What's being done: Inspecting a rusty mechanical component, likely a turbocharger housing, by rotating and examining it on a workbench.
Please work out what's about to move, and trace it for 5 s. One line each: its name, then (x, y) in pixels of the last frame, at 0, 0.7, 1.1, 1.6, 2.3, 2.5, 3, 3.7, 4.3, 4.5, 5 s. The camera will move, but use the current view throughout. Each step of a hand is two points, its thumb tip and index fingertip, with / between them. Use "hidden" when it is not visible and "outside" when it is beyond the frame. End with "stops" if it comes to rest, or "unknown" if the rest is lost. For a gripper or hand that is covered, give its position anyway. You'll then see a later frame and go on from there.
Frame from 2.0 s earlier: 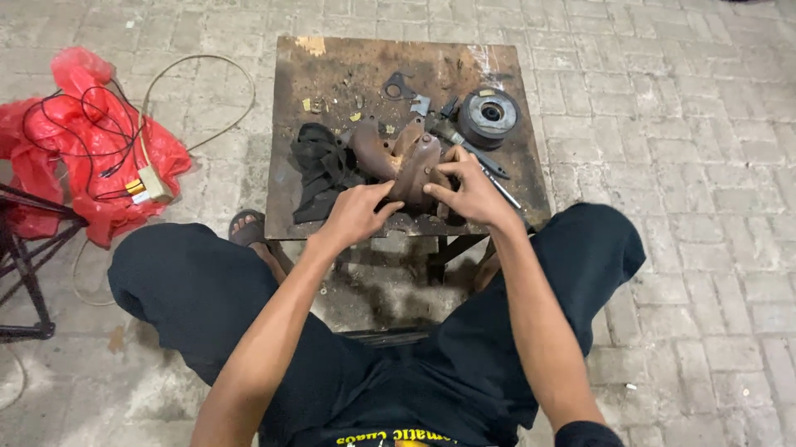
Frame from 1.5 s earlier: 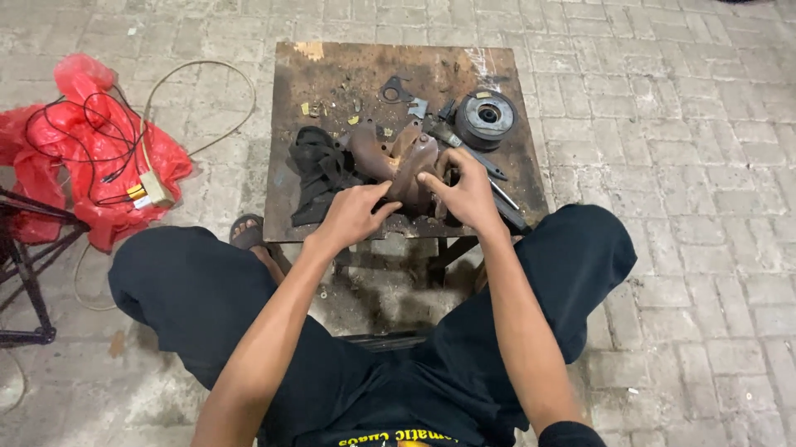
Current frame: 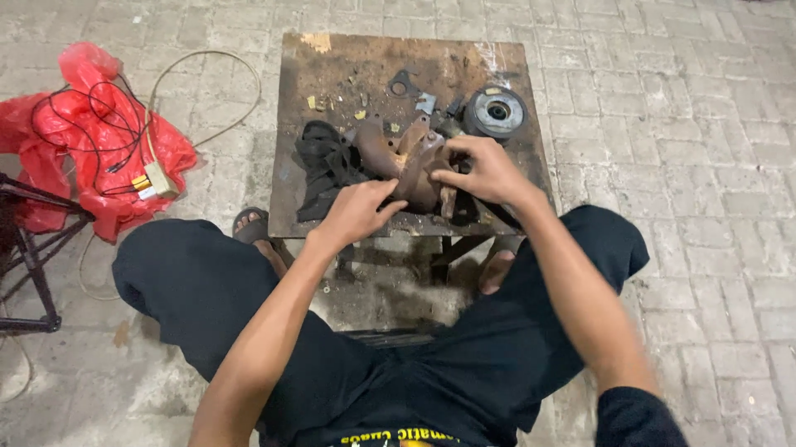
left hand: (404, 204)/(400, 184) (399, 207)/(378, 197) (397, 214)/(395, 194) (407, 194)/(398, 184) (414, 190)/(399, 183) stops
right hand: (436, 171)/(447, 168) (433, 170)/(446, 164) (430, 174)/(435, 160) (430, 161)/(442, 163) (428, 173)/(445, 181) (428, 173)/(447, 177) (429, 164)/(430, 169) (432, 169)/(443, 186) (424, 181)/(442, 187) (426, 180)/(444, 189) (427, 163)/(443, 178)

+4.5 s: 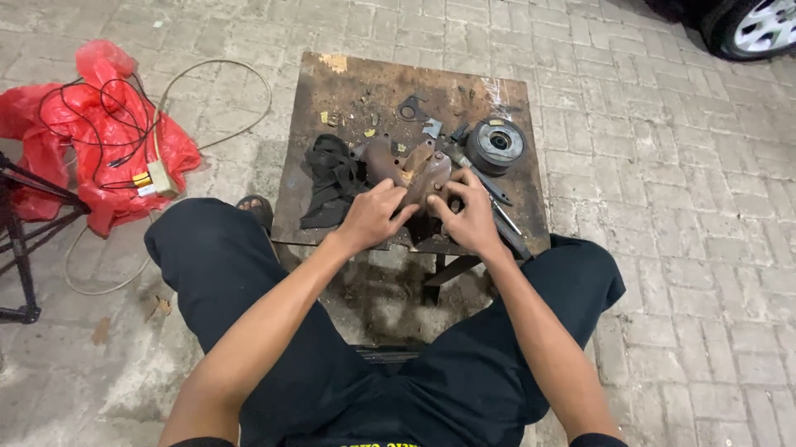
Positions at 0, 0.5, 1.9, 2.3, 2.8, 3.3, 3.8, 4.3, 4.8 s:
left hand: (418, 208)/(406, 196) (418, 208)/(405, 197) (419, 207)/(403, 207) (419, 205)/(403, 208) (421, 209)/(405, 205) (409, 201)/(398, 212) (401, 195)/(394, 208) (392, 215)/(387, 211) (408, 212)/(396, 219)
right hand: (430, 198)/(446, 208) (432, 182)/(446, 197) (434, 193)/(456, 199) (440, 180)/(452, 194) (456, 176)/(467, 162) (445, 185)/(452, 190) (439, 179)/(451, 195) (455, 175)/(453, 182) (459, 173)/(460, 173)

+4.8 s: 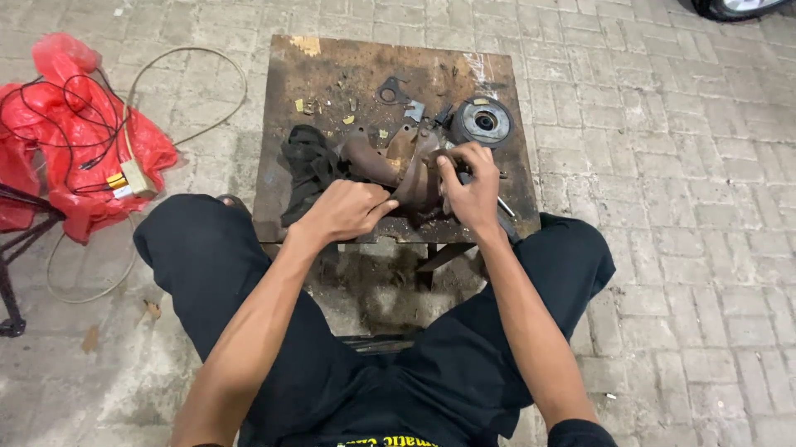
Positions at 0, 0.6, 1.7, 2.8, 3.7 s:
small piece of sandpaper: (443, 155) (419, 170) hidden (514, 143) (444, 154)
left hand: (392, 201)/(381, 209) (397, 182)/(374, 202) (394, 200)/(392, 201) (391, 205)/(379, 200) (360, 161)/(362, 178)
right hand: (442, 158)/(444, 158) (417, 169)/(421, 170) (408, 176)/(424, 181) (520, 130)/(516, 140) (452, 148)/(452, 149)

